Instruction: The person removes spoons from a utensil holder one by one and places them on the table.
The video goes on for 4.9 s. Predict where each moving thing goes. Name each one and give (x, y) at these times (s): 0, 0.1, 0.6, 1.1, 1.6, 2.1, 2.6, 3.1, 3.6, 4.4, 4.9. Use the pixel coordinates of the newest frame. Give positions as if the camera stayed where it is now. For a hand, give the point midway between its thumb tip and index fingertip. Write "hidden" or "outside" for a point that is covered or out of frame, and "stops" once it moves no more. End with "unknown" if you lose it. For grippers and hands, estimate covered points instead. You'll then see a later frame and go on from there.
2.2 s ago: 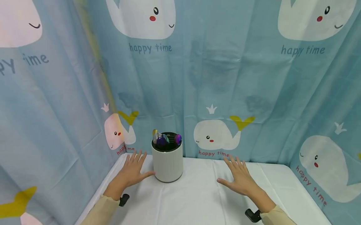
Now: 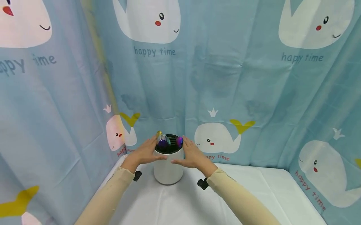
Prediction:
white cylindrical utensil holder: (169, 162) (169, 163) (169, 163) (175, 163) (183, 163) (193, 165) stops
iridescent pink and blue spoon: (180, 141) (180, 141) (181, 140) (188, 141) (196, 142) (208, 143) (213, 144) (210, 145) stops
dark purple spoon: (162, 144) (162, 144) (164, 144) (171, 144) (180, 144) (190, 146) (196, 146) (194, 146) stops
left hand: (158, 148) (159, 148) (161, 147) (166, 147) (175, 147) (187, 148) (191, 149) (188, 148) (188, 149) unknown

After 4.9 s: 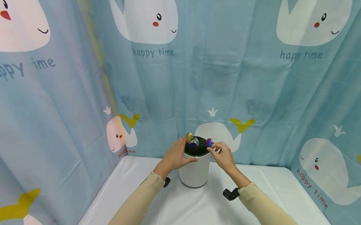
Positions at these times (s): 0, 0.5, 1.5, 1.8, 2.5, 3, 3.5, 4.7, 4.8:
iridescent pink and blue spoon: (209, 143) (209, 137) (221, 125) (222, 132) (224, 160) (224, 174) (224, 181) (224, 188) (224, 188)
right hand: (205, 151) (206, 145) (222, 127) (224, 131) (223, 155) (222, 167) (222, 175) (223, 180) (223, 180)

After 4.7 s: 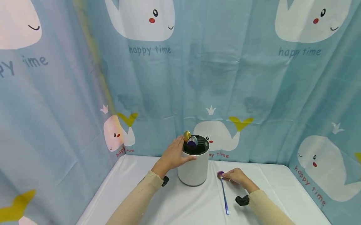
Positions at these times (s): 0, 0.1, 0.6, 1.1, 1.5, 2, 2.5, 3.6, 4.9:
right hand: (221, 179) (222, 179) (223, 179) (222, 173) (220, 166) (218, 159) (213, 153) (200, 151) (193, 151)

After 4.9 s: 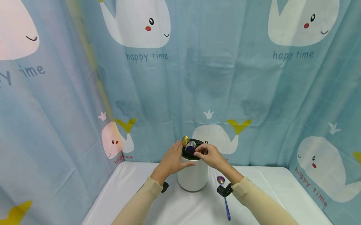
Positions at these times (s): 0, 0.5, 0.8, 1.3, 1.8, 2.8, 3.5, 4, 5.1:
dark purple spoon: (190, 150) (191, 150) (191, 149) (193, 146) (196, 142) (205, 132) (210, 128) (212, 129) (219, 149)
right hand: (191, 155) (191, 155) (192, 154) (193, 151) (196, 147) (205, 136) (210, 131) (214, 130) (221, 147)

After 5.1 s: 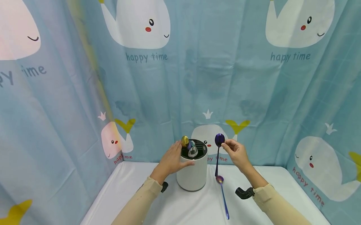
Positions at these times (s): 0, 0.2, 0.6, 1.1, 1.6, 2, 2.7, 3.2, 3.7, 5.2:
dark purple spoon: (218, 149) (219, 154) (223, 164) (227, 178) (230, 185) (231, 187) (230, 190) (230, 189) (230, 184) (230, 184)
right hand: (220, 146) (220, 151) (222, 157) (225, 169) (228, 178) (229, 181) (230, 183) (231, 184) (232, 178) (202, 152)

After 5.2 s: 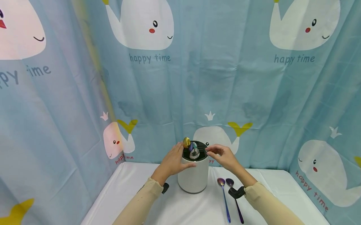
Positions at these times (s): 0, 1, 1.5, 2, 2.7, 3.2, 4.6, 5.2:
silver spoon: (194, 154) (194, 154) (194, 154) (194, 154) (195, 154) (198, 151) (206, 140) (215, 135)
right hand: (204, 153) (196, 156) (196, 157) (195, 159) (196, 158) (199, 155) (209, 143) (217, 137)

